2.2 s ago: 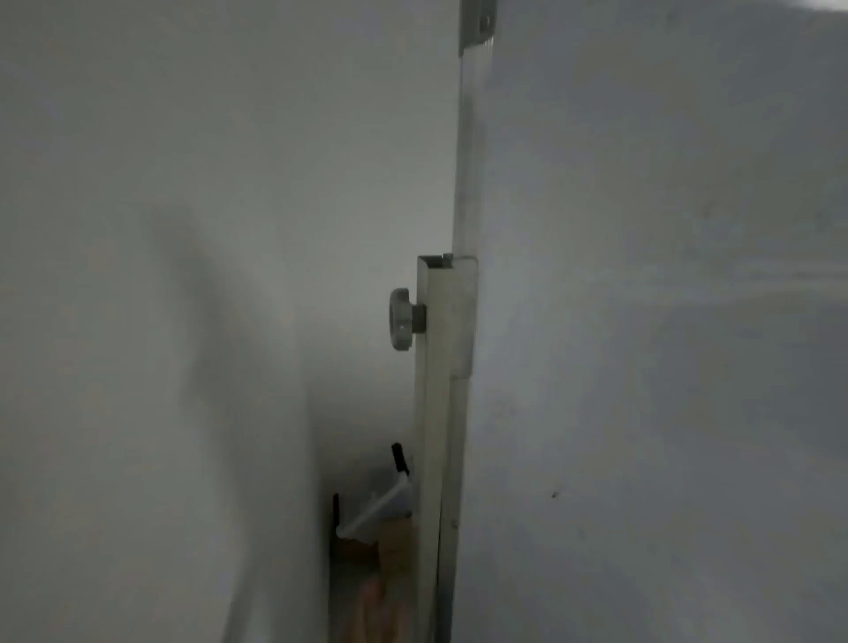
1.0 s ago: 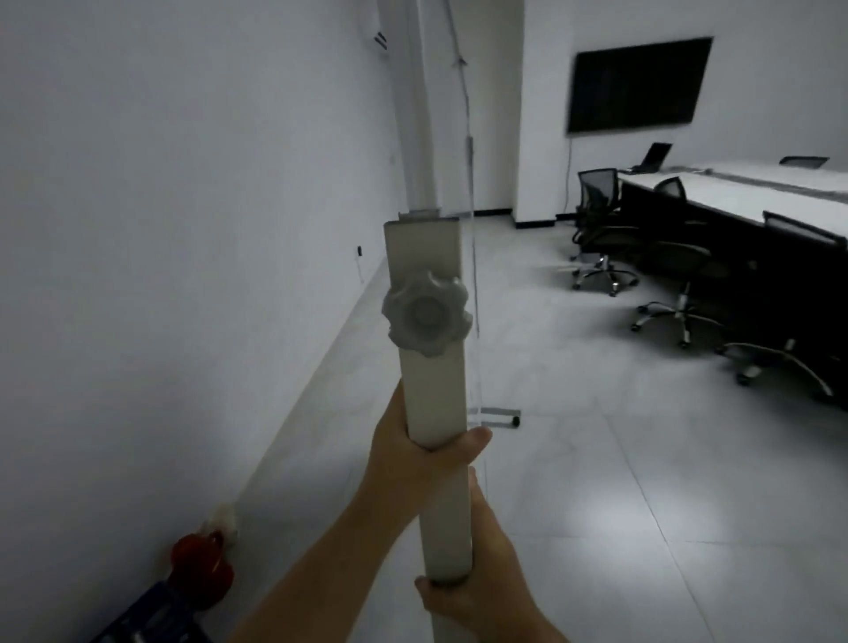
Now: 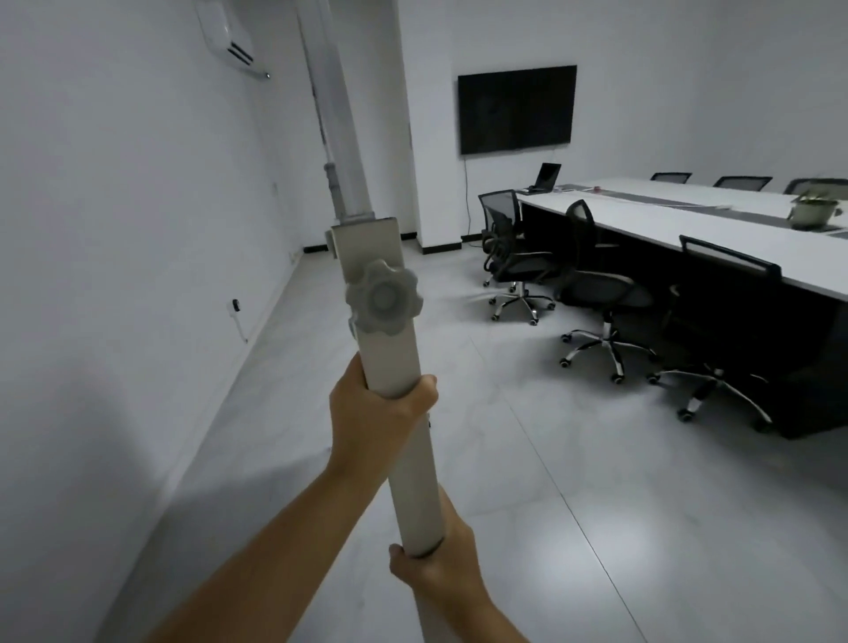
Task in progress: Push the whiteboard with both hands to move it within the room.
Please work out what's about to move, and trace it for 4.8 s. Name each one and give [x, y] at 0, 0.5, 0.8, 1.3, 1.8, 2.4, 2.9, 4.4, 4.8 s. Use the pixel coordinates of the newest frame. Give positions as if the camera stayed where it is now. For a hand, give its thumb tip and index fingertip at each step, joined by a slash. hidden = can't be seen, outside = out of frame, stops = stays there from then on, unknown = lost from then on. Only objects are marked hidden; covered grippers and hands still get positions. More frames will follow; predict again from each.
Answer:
wheeled whiteboard: [380, 285] [335, 236] [329, 221] [324, 205] [312, 196] [316, 187] [321, 181] [339, 172] [341, 170]
left hand: [436, 376]/[414, 378] [365, 269]/[352, 268] [347, 241]/[335, 240] [334, 219]/[326, 216] [318, 208]/[313, 206] [318, 196]/[314, 192] [322, 188]/[320, 187] [338, 176]/[335, 174] [341, 175]/[338, 173]
right hand: [385, 554]/[409, 477] [347, 381]/[369, 346] [331, 327]/[351, 306] [324, 282]/[339, 267] [308, 257]/[327, 245] [308, 231]/[325, 225] [315, 219]/[329, 214] [334, 199]/[342, 196] [336, 195]/[344, 193]

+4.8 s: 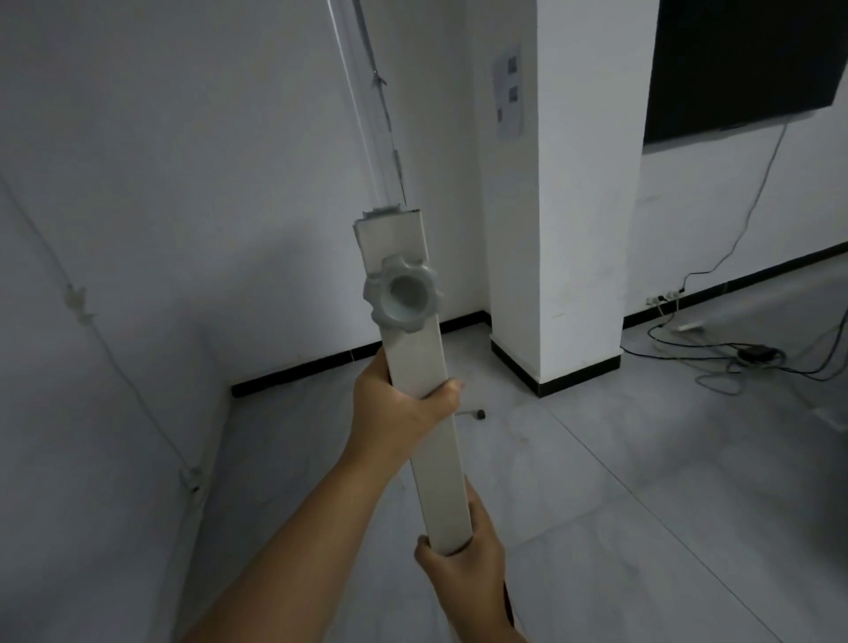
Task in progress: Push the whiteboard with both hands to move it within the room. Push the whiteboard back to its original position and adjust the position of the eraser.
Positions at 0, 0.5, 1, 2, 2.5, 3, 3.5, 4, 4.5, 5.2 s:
wheeled whiteboard: [403, 285] [355, 228] [351, 207] [255, 223] [279, 263] [233, 272] [211, 280] [231, 302] [230, 320] [209, 318]
left hand: [459, 374]/[435, 371] [370, 270]/[351, 262] [361, 233]/[348, 225] [236, 237]/[236, 233] [250, 302]/[245, 294] [190, 297]/[191, 294] [171, 301]/[159, 294] [201, 356]/[183, 348] [190, 370]/[180, 368] [179, 368]/[171, 364]
right hand: [409, 546]/[456, 472] [348, 374]/[380, 352] [349, 311]/[371, 297] [236, 309]/[268, 291] [248, 362]/[277, 332] [200, 348]/[230, 331] [170, 343]/[199, 332] [254, 359]/[272, 366] [245, 361]/[249, 372] [237, 361]/[240, 370]

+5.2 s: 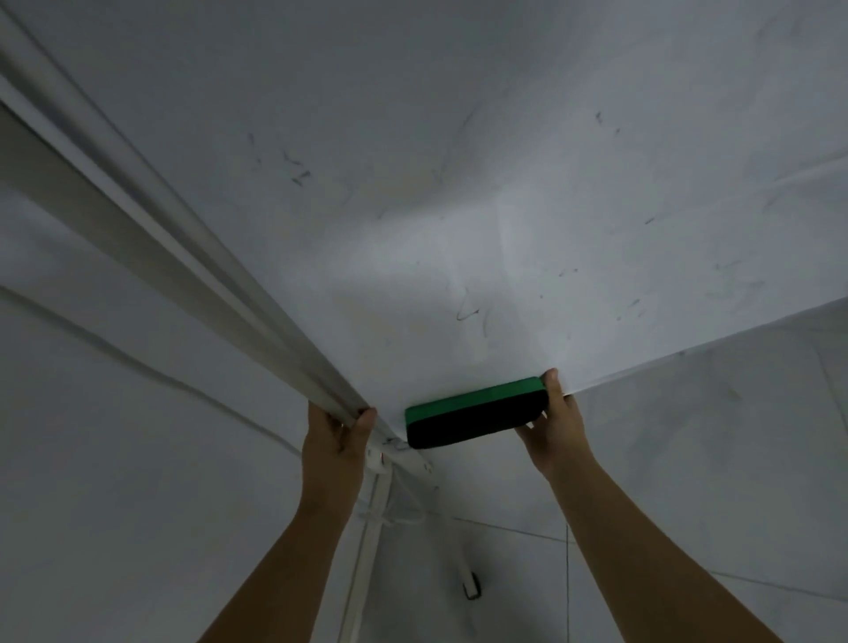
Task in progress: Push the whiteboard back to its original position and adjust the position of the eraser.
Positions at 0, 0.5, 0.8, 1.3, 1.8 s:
wheeled whiteboard: [490, 186] [504, 117] [504, 77] [499, 23] hidden
green and black eraser: [477, 412] [435, 425] [435, 425] [435, 425] hidden
left hand: [372, 408]/[347, 372] [314, 344]/[212, 260] [275, 269]/[203, 216] [238, 285]/[191, 228] unknown
right hand: [540, 370]/[532, 375] [480, 389]/[539, 334] [374, 344]/[476, 238] [362, 350]/[445, 249] unknown

